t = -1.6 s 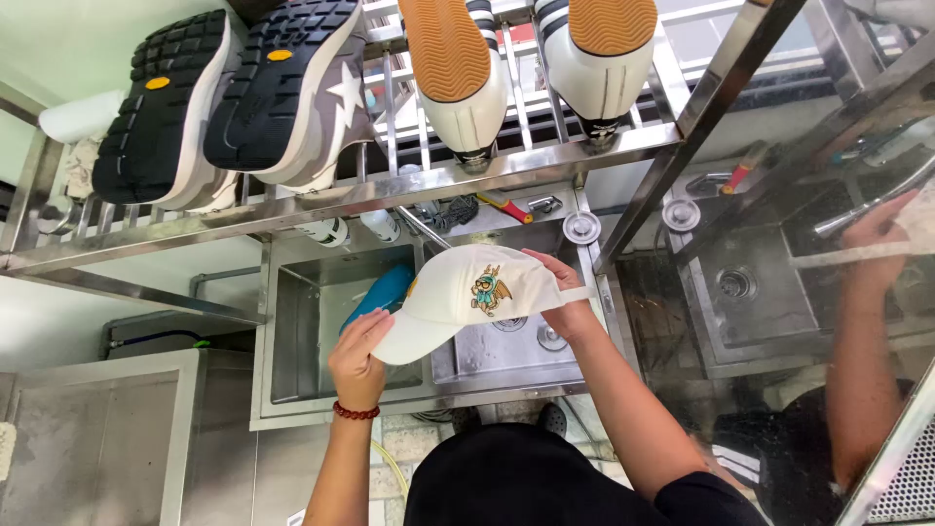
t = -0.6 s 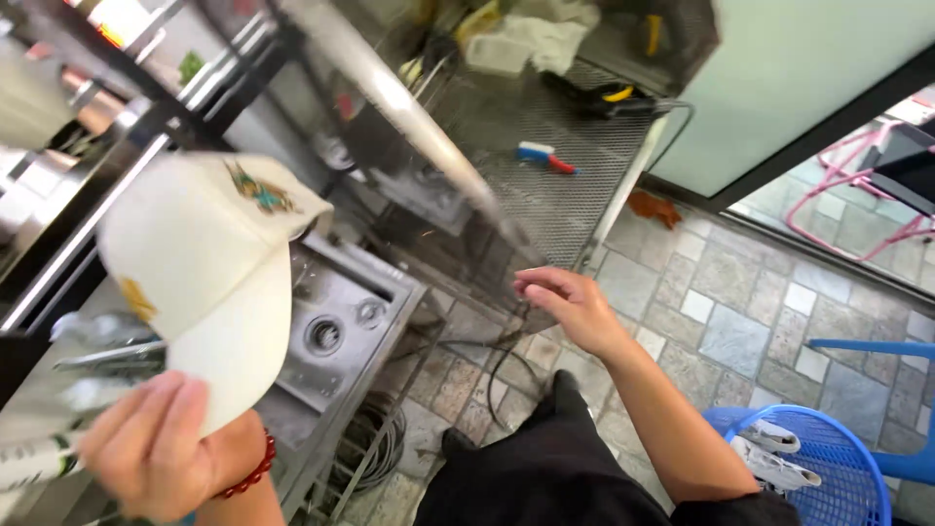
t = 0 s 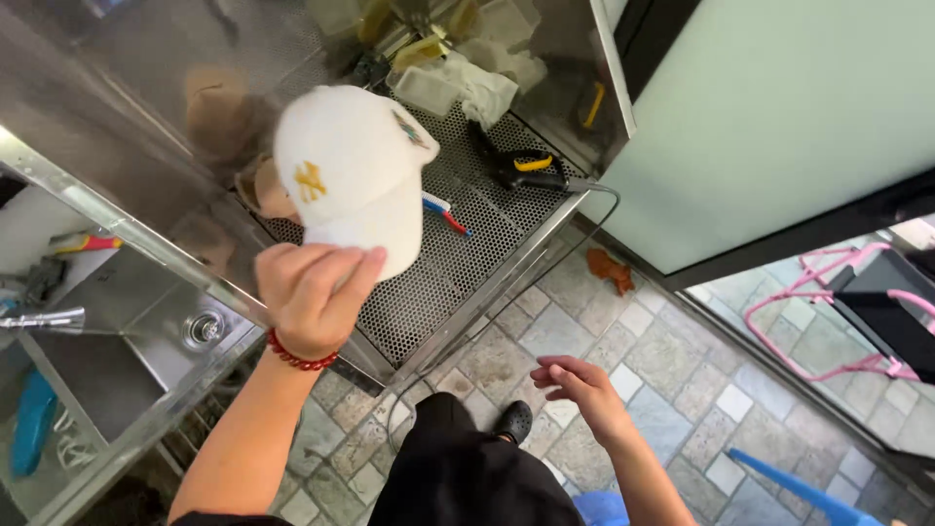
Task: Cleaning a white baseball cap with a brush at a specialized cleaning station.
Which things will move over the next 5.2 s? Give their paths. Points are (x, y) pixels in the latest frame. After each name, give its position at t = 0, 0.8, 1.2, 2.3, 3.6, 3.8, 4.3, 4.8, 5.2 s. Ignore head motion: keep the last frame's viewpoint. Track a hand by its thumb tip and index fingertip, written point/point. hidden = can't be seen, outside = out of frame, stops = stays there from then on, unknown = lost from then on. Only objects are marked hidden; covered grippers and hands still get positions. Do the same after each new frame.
white baseball cap with gold logo: (351, 172) (412, 250) (396, 251) (380, 243) (415, 326) (408, 328) (401, 319) (373, 295) (353, 292)
blue brush with red handle: (443, 212) hidden hidden hidden (431, 107) (425, 113) (430, 115) (412, 113) (314, 232)
left hand: (379, 258)/(381, 251) (356, 333)/(399, 290) (363, 308)/(383, 256) (355, 304)/(372, 247) (393, 354)/(406, 326) (389, 355)/(392, 329) (377, 358)/(388, 324) (347, 346)/(358, 301) (319, 329)/(338, 281)
right hand: (555, 366)/(538, 358) (455, 266)/(424, 245) (437, 240)/(428, 167) (415, 242)/(386, 223) (446, 116)/(445, 109) (442, 122)/(437, 114) (445, 116)/(446, 115) (420, 108)/(439, 109) (332, 231)/(345, 208)

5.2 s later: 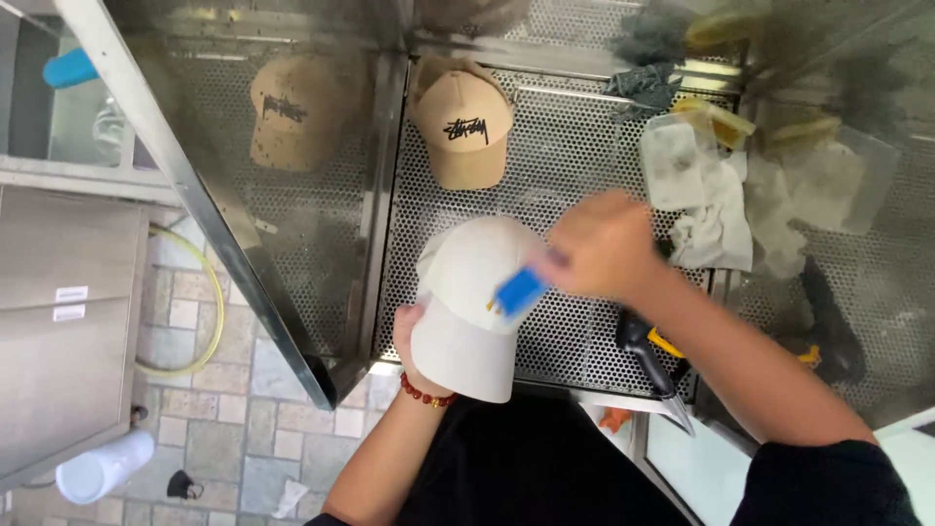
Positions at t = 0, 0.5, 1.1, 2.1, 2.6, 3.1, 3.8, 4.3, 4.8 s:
white baseball cap with gold logo: (470, 300) (454, 302) (470, 308) (486, 328) (500, 314) (486, 296) (509, 257) (501, 253) (495, 238)
blue brush with red handle: (526, 286) (491, 315) (551, 274) (543, 278) (521, 294) (523, 357) (487, 307) (493, 331) (492, 341)
left hand: (412, 304)/(466, 267) (407, 308)/(456, 273) (406, 317)/(462, 275) (469, 375)/(500, 299) (493, 383)/(509, 301) (419, 302)/(482, 270) (446, 274)/(492, 246) (413, 258)/(490, 232) (431, 231)/(477, 206)
right hand: (526, 262)/(560, 257) (505, 270)/(550, 270) (544, 279)/(581, 287) (527, 313)/(575, 330) (516, 325)/(568, 344) (520, 357)/(560, 376) (503, 325)/(538, 337) (507, 320)/(545, 337) (501, 334)/(533, 346)

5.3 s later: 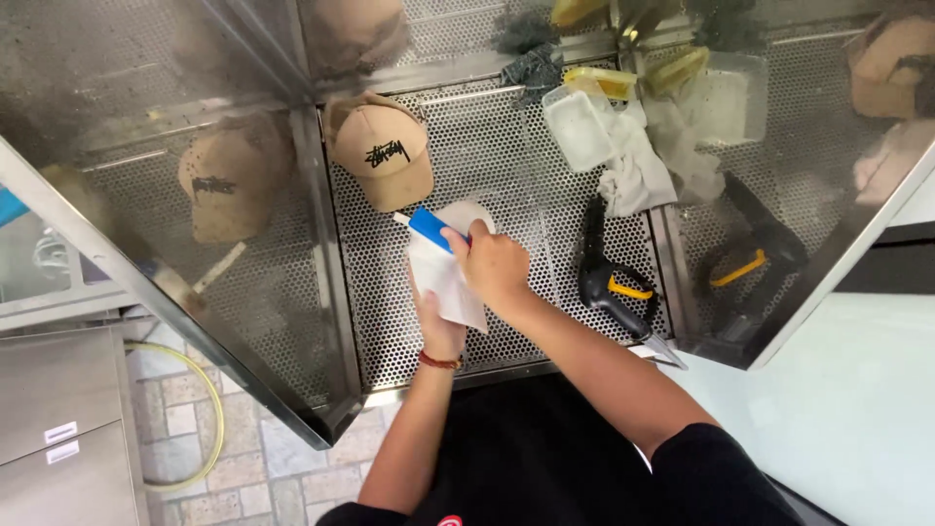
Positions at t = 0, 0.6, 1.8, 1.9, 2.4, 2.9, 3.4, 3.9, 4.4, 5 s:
white baseball cap with gold logo: (443, 266) (445, 243) (476, 220) (477, 221) (443, 215) (427, 209) (426, 196) (425, 186) (437, 205) (434, 221)
blue brush with red handle: (437, 231) (438, 266) (478, 251) (472, 246) (435, 277) (431, 292) (460, 244) (494, 206) (488, 238) (479, 265)
left hand: (409, 283)/(419, 245) (372, 259)/(417, 231) (403, 229)/(444, 199) (394, 228)/(450, 198) (371, 250)/(414, 214) (352, 252)/(395, 211) (357, 247)/(398, 208) (369, 254)/(403, 210) (364, 256)/(416, 201) (382, 269)/(419, 232)
right hand: (444, 235)/(475, 246) (444, 295)/(446, 260) (491, 274)/(492, 238) (483, 271)/(484, 236) (449, 290)/(440, 261) (453, 300)/(448, 270) (464, 282)/(470, 252) (488, 241)/(499, 212) (484, 259)/(497, 236) (493, 283)/(487, 249)

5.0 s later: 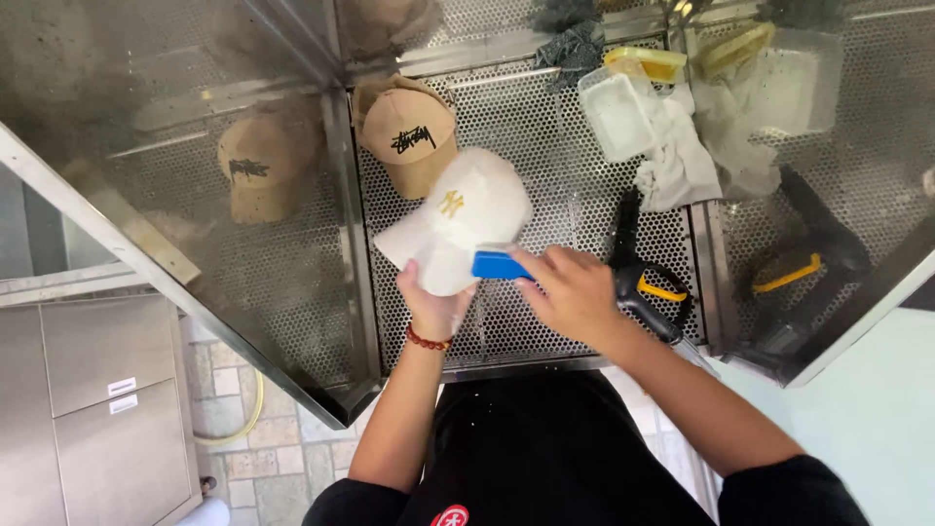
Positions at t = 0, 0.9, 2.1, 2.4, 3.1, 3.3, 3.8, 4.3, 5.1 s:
white baseball cap with gold logo: (460, 216) (464, 240) (486, 259) (469, 263) (485, 254) (464, 241) (503, 240) (482, 242) (470, 285)
blue brush with red handle: (501, 266) (502, 287) (474, 291) (502, 306) (483, 290) (521, 301) (487, 270) (538, 321) (504, 249)
left hand: (406, 263)/(445, 226) (485, 312)/(491, 274) (481, 347)/(489, 303) (424, 348)/(452, 266) (519, 367)/(525, 307) (523, 333)/(515, 290) (529, 320)/(528, 310) (506, 333)/(502, 303) (453, 342)/(463, 277)
right hand: (515, 284)/(510, 251) (498, 297)/(495, 277) (509, 307)/(483, 291) (512, 317)/(495, 299) (501, 322)/(485, 295) (524, 330)/(514, 298) (494, 304)/(487, 272) (553, 330)/(557, 299) (516, 272)/(512, 242)

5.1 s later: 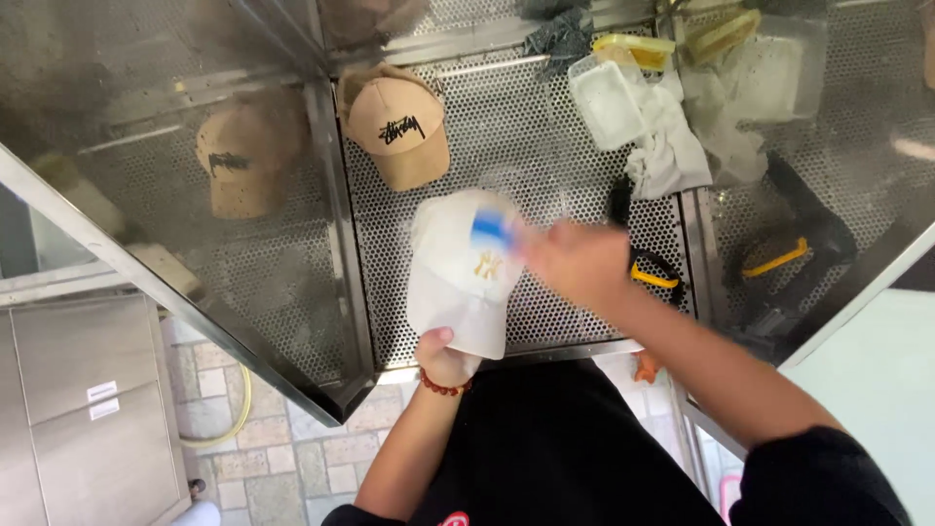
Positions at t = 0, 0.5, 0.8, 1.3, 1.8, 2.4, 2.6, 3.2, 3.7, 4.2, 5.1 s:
white baseball cap with gold logo: (463, 270) (463, 266) (461, 266) (463, 272) (474, 243) (468, 249) (471, 248) (448, 201) (418, 187) (446, 206) (452, 201)
blue brush with red handle: (498, 232) (497, 224) (478, 240) (462, 243) (468, 272) (468, 221) (434, 275) (428, 268) (442, 280) (432, 207) (439, 236)
left hand: (447, 328)/(455, 262) (442, 322)/(456, 257) (453, 326)/(468, 270) (509, 354)/(491, 280) (499, 337)/(500, 277) (466, 314)/(454, 245) (418, 298)/(438, 232) (367, 242)/(402, 200) (343, 229)/(386, 187) (394, 252)/(423, 209) (401, 256)/(439, 216)
right hand: (510, 255)/(506, 224) (503, 267)/(499, 235) (496, 280)/(491, 248) (485, 259)/(482, 225) (486, 294)/(479, 258) (476, 274)/(467, 242) (456, 294)/(445, 261) (445, 289)/(435, 259) (460, 302)/(451, 273) (448, 252)/(442, 218) (455, 275)/(438, 236)

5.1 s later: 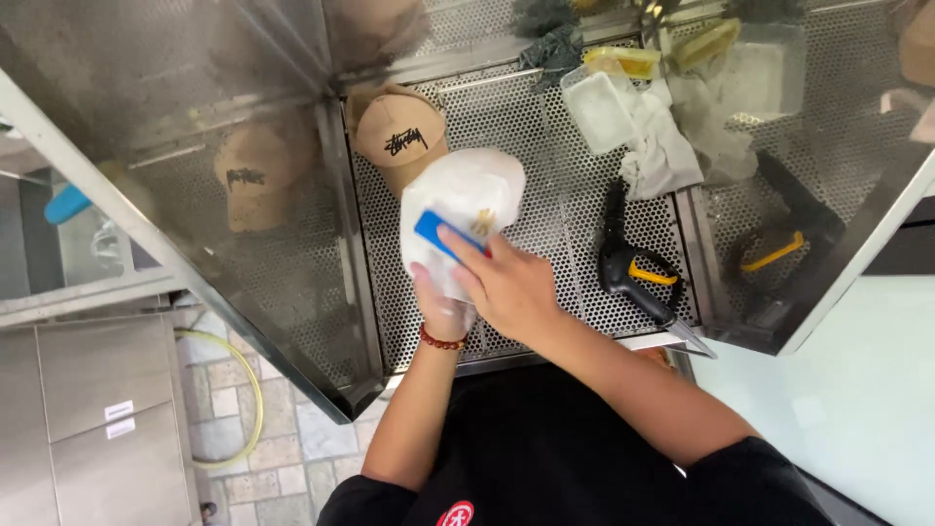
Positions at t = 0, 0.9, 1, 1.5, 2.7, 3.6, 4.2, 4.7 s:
white baseball cap with gold logo: (460, 209) (446, 206) (452, 199) (453, 207) (482, 216) (447, 255) (457, 295) (455, 295)
blue brush with red handle: (447, 235) (491, 240) (443, 288) (460, 261) (458, 282) (549, 246) (512, 260) (459, 270)
left hand: (412, 260)/(448, 224) (354, 258)/(408, 206) (352, 253)/(415, 207) (411, 269)/(445, 226) (399, 235)/(444, 205) (410, 281)/(441, 244) (452, 289)/(468, 254) (418, 282)/(457, 266)
right hand: (462, 273)/(447, 235) (486, 277)/(477, 250) (469, 293)/(459, 267) (474, 280)/(471, 249) (465, 306)/(462, 270) (547, 276)/(562, 239) (521, 289)/(520, 245) (469, 286)/(457, 254)

